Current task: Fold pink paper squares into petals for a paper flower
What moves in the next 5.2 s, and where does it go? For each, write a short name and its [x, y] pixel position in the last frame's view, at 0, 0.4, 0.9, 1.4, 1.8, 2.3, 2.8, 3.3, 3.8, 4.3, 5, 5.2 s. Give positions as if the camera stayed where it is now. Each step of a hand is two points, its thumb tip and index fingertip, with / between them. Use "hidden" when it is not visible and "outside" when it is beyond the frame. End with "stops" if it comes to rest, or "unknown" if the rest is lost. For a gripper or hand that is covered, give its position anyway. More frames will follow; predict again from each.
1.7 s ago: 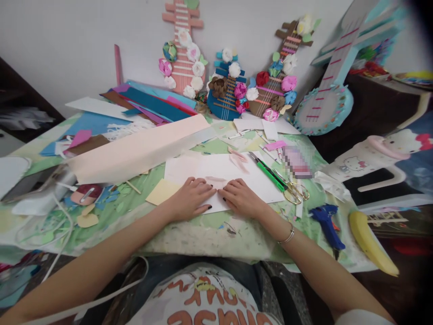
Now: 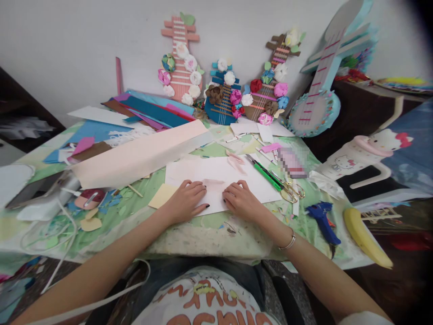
pale pink paper petal: [214, 190] [214, 189] [215, 183] [213, 183] [216, 185] [215, 182] [216, 180] [217, 180] [217, 181] [214, 186] [211, 196] [213, 196]
left hand: [208, 205]/[208, 195] [207, 204]/[207, 194] [211, 186]/[210, 179] [211, 174]/[206, 176] [213, 181]/[214, 182] [212, 181]/[212, 175] [210, 178]/[212, 176] [208, 176]/[211, 178] [214, 181]/[216, 178] [218, 182]/[216, 188] [218, 182]/[213, 183] [217, 183]/[211, 183]
right hand: [226, 199]/[226, 200] [229, 197]/[229, 202] [221, 186]/[220, 180] [220, 180]/[217, 176] [225, 180]/[219, 179] [221, 183]/[220, 177] [226, 180]/[223, 178] [229, 179]/[226, 179] [224, 180]/[224, 175] [224, 175]/[223, 172] [215, 185]/[217, 192] [214, 187]/[215, 194]

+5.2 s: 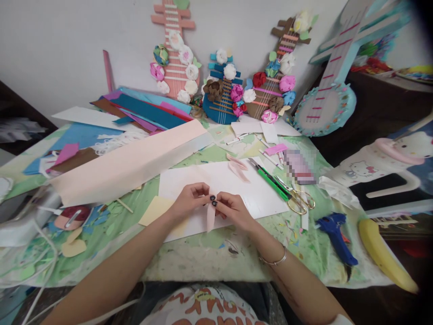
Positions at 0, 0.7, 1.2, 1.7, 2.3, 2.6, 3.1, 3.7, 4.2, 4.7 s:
pale pink paper petal: [211, 213] [215, 219] [218, 217] [219, 212] [215, 204] [215, 203] [215, 205] [212, 201] [212, 204] [213, 193]
left hand: [216, 198]/[210, 197] [213, 197]/[210, 197] [212, 198]/[209, 196] [211, 198]/[209, 196] [212, 197]/[209, 196] [212, 197]/[209, 191] [214, 201]/[212, 200] [210, 198]/[207, 193] [216, 200]/[212, 201] [209, 190]/[205, 189]
right hand: [213, 202]/[214, 209] [214, 205]/[219, 214] [213, 205]/[219, 213] [215, 203]/[218, 210] [218, 204]/[220, 210] [217, 203]/[221, 210] [215, 202]/[215, 211] [217, 203]/[218, 209] [215, 207]/[218, 211] [222, 195]/[223, 193]

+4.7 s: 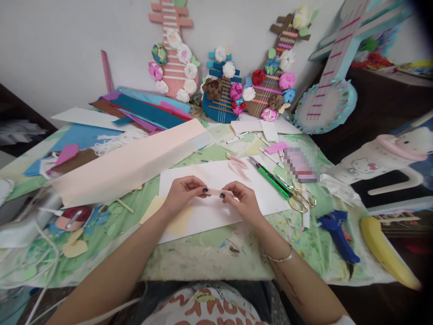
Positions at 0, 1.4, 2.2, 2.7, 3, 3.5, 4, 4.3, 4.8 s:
pale pink paper petal: [214, 192] [219, 198] [211, 208] [211, 207] [211, 206] [213, 204] [214, 204] [214, 203] [218, 197]
left hand: [209, 189]/[205, 188] [215, 202]/[216, 201] [217, 200]/[219, 199] [217, 200]/[218, 197] [216, 200]/[219, 198] [218, 199]/[214, 195] [219, 199]/[214, 195] [220, 200]/[215, 199] [217, 196]/[211, 198]
right hand: [223, 194]/[223, 192] [225, 191]/[227, 189] [222, 194]/[225, 188] [222, 195]/[226, 187] [223, 194]/[228, 187] [226, 192]/[229, 189] [227, 190]/[231, 190] stops

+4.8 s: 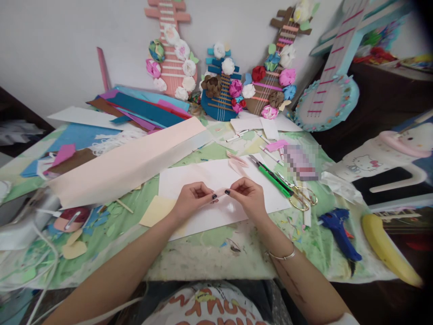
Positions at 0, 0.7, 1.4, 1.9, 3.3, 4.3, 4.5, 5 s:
left hand: [218, 196]/[212, 197] [217, 196]/[210, 194] [218, 197]/[213, 192] [218, 199]/[216, 194] [212, 187]/[210, 186] [211, 187]/[205, 188] [211, 187]/[204, 187] [216, 199]/[212, 196]
right hand: [226, 190]/[233, 191] [224, 194]/[227, 192] [223, 195]/[222, 189] [223, 195]/[222, 194] [232, 189]/[230, 185] [234, 188]/[229, 185] [231, 188]/[228, 186] [221, 197]/[215, 197]

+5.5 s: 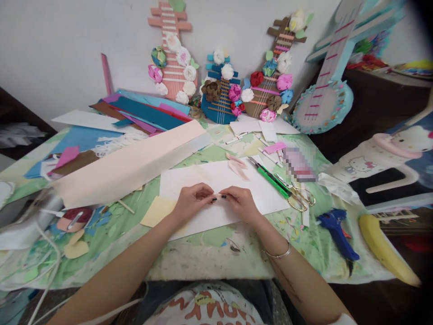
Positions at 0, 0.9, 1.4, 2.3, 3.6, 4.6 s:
pale pink paper petal: [217, 195] [228, 176] [235, 169] [215, 195] [215, 197] [216, 193]
pale pink paper petal: [237, 170] [237, 170] [237, 170] [218, 201] [215, 200] [216, 195]
left hand: [216, 198]/[213, 196] [207, 183]/[201, 181] [210, 186]/[205, 185] [207, 197]/[215, 182] [206, 197]/[208, 198] [208, 192]/[211, 190]
right hand: [228, 195]/[218, 197] [239, 180]/[235, 180] [245, 175]/[240, 174] [229, 196]/[221, 193] [223, 201]/[224, 199] [228, 195]/[223, 193]

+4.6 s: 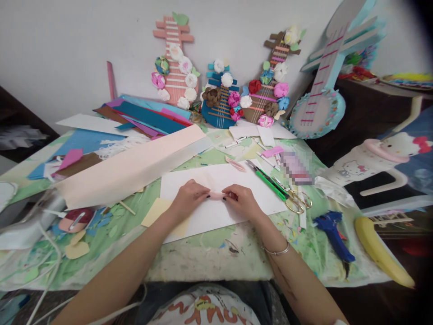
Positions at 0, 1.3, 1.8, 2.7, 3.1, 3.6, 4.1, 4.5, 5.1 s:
left hand: [208, 194]/[211, 192] [208, 197]/[210, 196] [203, 194]/[209, 191] [199, 192]/[200, 191] [200, 193]/[202, 190] [203, 193]/[209, 189] [206, 195]/[209, 197] [211, 199]/[215, 199] [213, 199]/[216, 203]
right hand: [227, 197]/[222, 195] [227, 198]/[220, 197] [226, 197]/[221, 196] [231, 194]/[228, 193] [231, 194]/[227, 194] [230, 194]/[225, 195] [220, 198]/[214, 196] [217, 198]/[212, 197] [218, 199]/[216, 200]

